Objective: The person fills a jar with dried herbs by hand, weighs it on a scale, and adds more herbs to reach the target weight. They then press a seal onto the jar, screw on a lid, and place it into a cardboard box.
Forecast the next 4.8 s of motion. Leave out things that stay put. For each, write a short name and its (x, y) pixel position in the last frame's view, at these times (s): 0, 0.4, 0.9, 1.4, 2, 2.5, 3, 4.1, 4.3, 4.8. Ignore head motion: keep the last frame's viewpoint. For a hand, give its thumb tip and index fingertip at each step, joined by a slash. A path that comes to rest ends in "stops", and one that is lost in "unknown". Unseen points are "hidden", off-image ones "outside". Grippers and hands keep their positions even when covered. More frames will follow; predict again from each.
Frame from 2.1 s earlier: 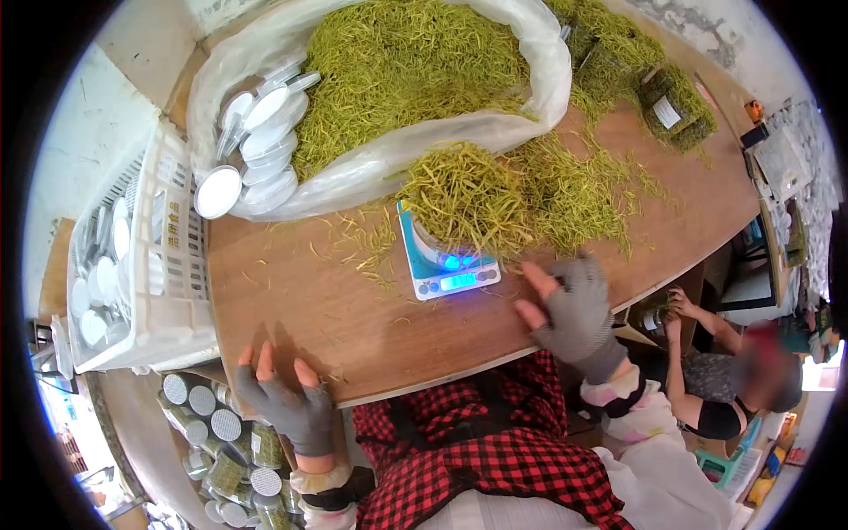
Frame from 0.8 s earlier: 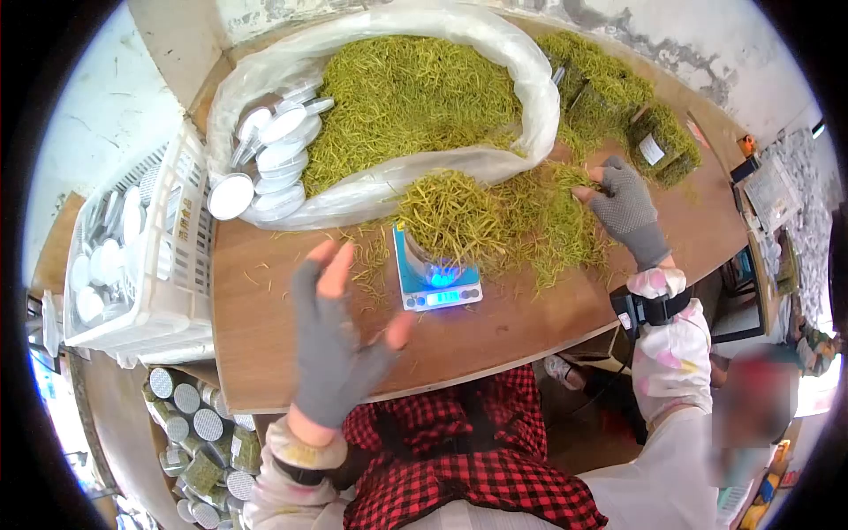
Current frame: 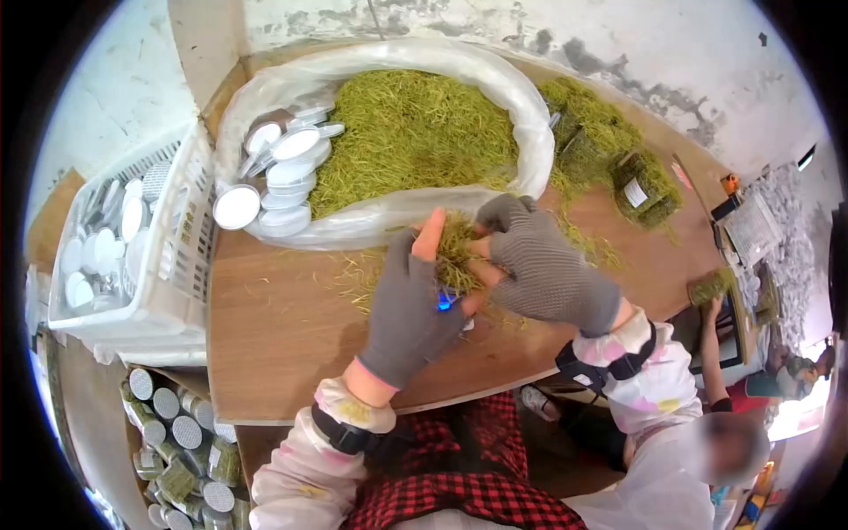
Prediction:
round silver jar lid: (236, 207) (236, 207) (236, 207) (236, 207) (236, 207) (236, 207) (236, 207) (242, 205) (234, 203) (405, 225)
left hand: (471, 291)/(437, 210) (473, 291)/(447, 225) (401, 299)/(325, 231) (359, 293)/(310, 251) (389, 304)/(346, 245) (464, 280)/(447, 219) (454, 263)/(444, 247) (257, 210)/(225, 192) (250, 216)/(215, 185) (427, 265)/(410, 160)
right hand: (481, 261)/(481, 249) (494, 244)/(497, 232) (506, 312)/(504, 275) (506, 343)/(503, 325) (509, 336)/(510, 308) (471, 292)/(496, 223) (476, 253)/(485, 199) (464, 260)/(451, 240) stops

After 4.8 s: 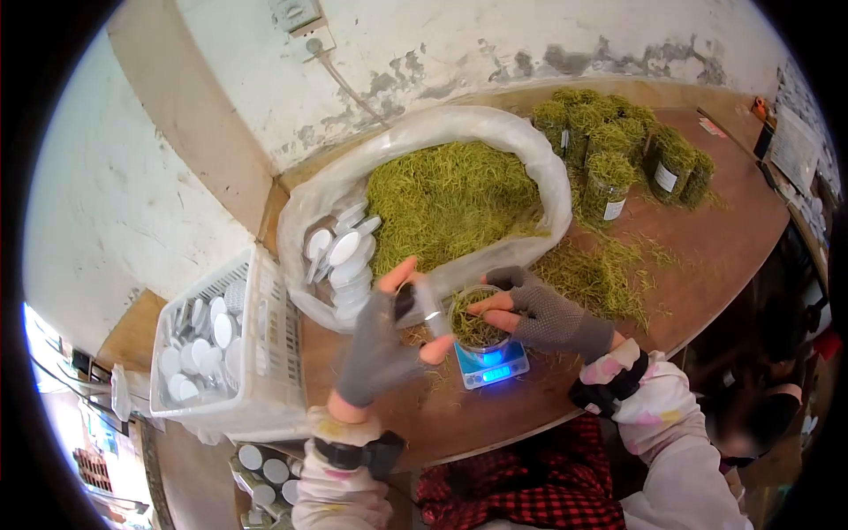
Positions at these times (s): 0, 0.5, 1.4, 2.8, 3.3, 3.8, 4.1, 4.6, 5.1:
clear plastic jar of dried herbs: (482, 325) (503, 323) (507, 335) (495, 347) (481, 359) (487, 365) (473, 378) (498, 358) (281, 478)
round silver jar lid: (427, 307) (500, 308) (513, 317) (461, 333) (424, 342) (422, 376) (417, 372) (428, 377) (254, 511)
left hand: (448, 335)/(412, 258) (523, 324)/(486, 268) (520, 328)/(507, 280) (495, 363)/(453, 287) (393, 309)/(448, 291) (423, 374)/(426, 323) (411, 324)/(461, 320) (442, 396)/(410, 329) (266, 518)/(235, 490)
right hand: (488, 320)/(473, 304) (505, 321)/(507, 283) (527, 324)/(526, 315) (514, 330)/(517, 313) (479, 399)/(512, 341) (491, 370)/(509, 311) (483, 425)/(475, 412) (512, 346)/(507, 308) (509, 347)/(492, 330)

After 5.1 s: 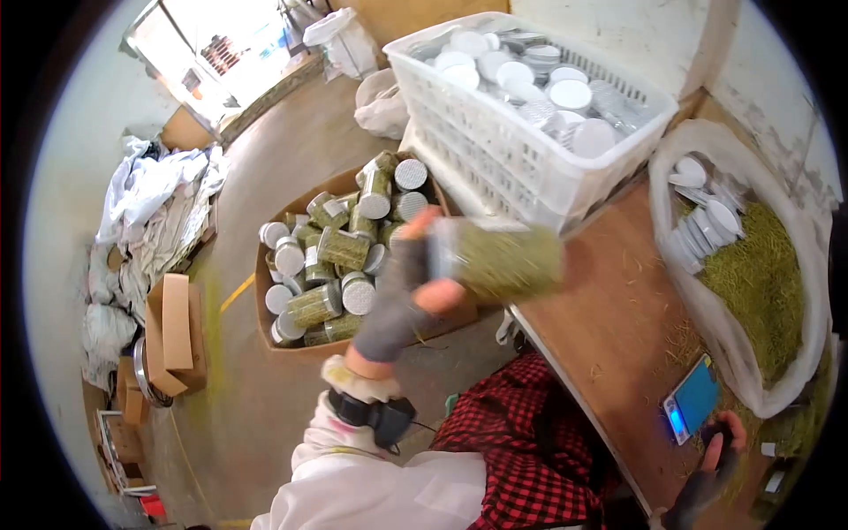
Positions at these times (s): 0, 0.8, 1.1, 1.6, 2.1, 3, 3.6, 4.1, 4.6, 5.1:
clear plastic jar of dried herbs: (783, 438) (783, 438) (783, 438) (786, 441) (789, 439) (730, 398) (735, 403) stops
left hand: (459, 287)/(435, 204) (392, 192)/(351, 174) (567, 308)/(546, 257) (601, 326)/(611, 283) (605, 329)/(620, 286) (607, 328)/(620, 285) (609, 330)/(621, 290) stops
right hand: (720, 436)/(727, 414) (710, 430)/(734, 412) (744, 457)/(761, 453) unknown

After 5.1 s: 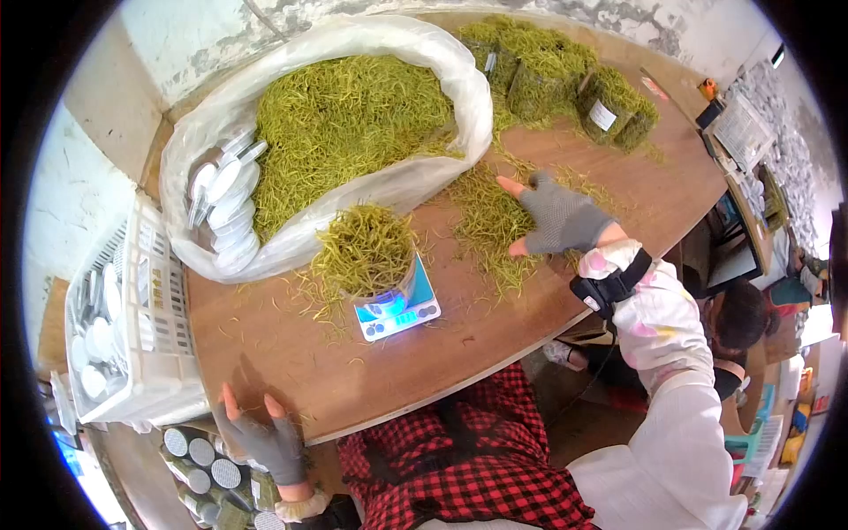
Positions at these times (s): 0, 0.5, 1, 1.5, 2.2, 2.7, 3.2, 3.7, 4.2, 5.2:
handful of dried herbs: (510, 216) (506, 183) (366, 237) hidden hidden hidden hidden hidden hidden hidden
pinch of dried herbs: hidden hidden hidden hidden hidden hidden hidden (367, 245) (409, 165) hidden
left hand: (266, 396)/(224, 381) (291, 372)/(225, 335) (408, 294)/(301, 228) (403, 293)/(341, 232) (367, 314)/(259, 249) (282, 332)/(220, 305) (336, 339)/(265, 291) (396, 322)/(309, 252) (387, 318)/(299, 255) (358, 331)/(290, 275)
right hand: (515, 248)/(507, 176) (510, 200)/(510, 181) (380, 246)/(373, 212) (398, 259)/(388, 234) (459, 256)/(449, 222) (421, 363)/(393, 347) (487, 301)/(483, 272) (380, 242)/(382, 209) (415, 177)/(421, 154) (461, 304)/(463, 275)

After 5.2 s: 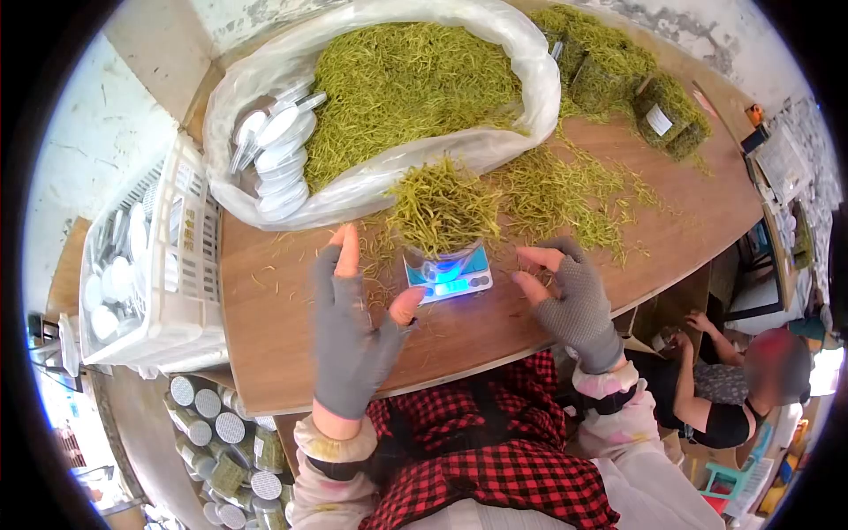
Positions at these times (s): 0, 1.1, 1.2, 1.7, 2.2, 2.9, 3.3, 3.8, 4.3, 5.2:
left hand: (416, 290)/(354, 221) (415, 286)/(332, 212) (406, 289)/(327, 216) (440, 285)/(376, 210) (440, 243)/(422, 190) (450, 242)/(409, 188) (442, 274)/(345, 196) (383, 286)/(318, 229) (401, 286)/(340, 217) (431, 284)/(344, 196)
right hand: (517, 277)/(524, 249) (517, 259)/(528, 215) (513, 281)/(517, 248) (523, 273)/(523, 226) (470, 259)/(472, 210) (496, 103)/(484, 104) (565, 213)/(562, 190) (516, 322)/(512, 289) (471, 338)/(458, 314) (579, 327)/(582, 312)

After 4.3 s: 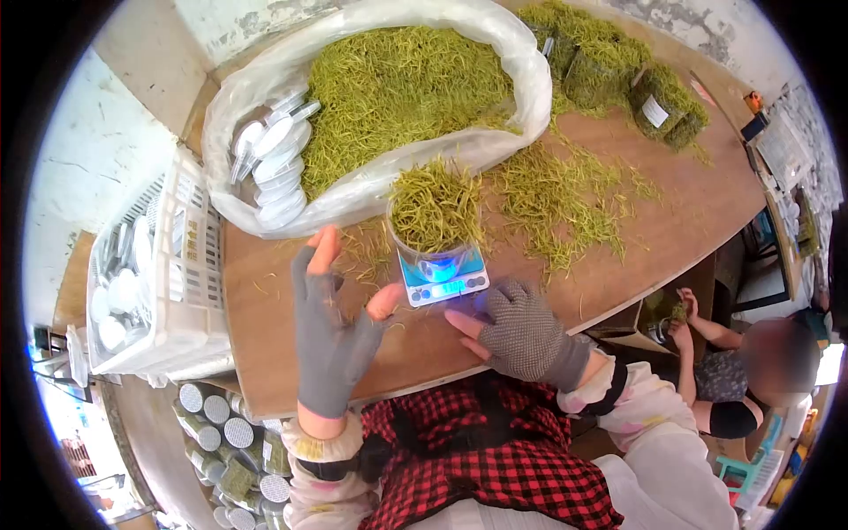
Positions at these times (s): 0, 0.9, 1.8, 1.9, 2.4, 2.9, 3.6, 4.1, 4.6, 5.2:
round silver jar lid: hidden hidden (268, 131) (268, 131) (268, 131) (268, 131) (258, 137) (373, 177) (409, 163) (387, 173)
left hand: (395, 289)/(333, 224) (423, 286)/(335, 203) (464, 260)/(384, 178) (463, 246)/(394, 173) (438, 217)/(411, 187) (434, 216)/(411, 192) (270, 139)/(266, 131) (406, 199)/(358, 137) (413, 164)/(401, 135) (382, 168)/(382, 143)
right hand: (468, 338)/(455, 315) (576, 324)/(579, 310) (478, 244)/(497, 169) (463, 227)/(474, 155) (450, 202)/(440, 181) (453, 216)/(439, 183) (451, 207)/(442, 188) (452, 205)/(450, 195) (452, 204)/(447, 188) (481, 169)/(488, 156)

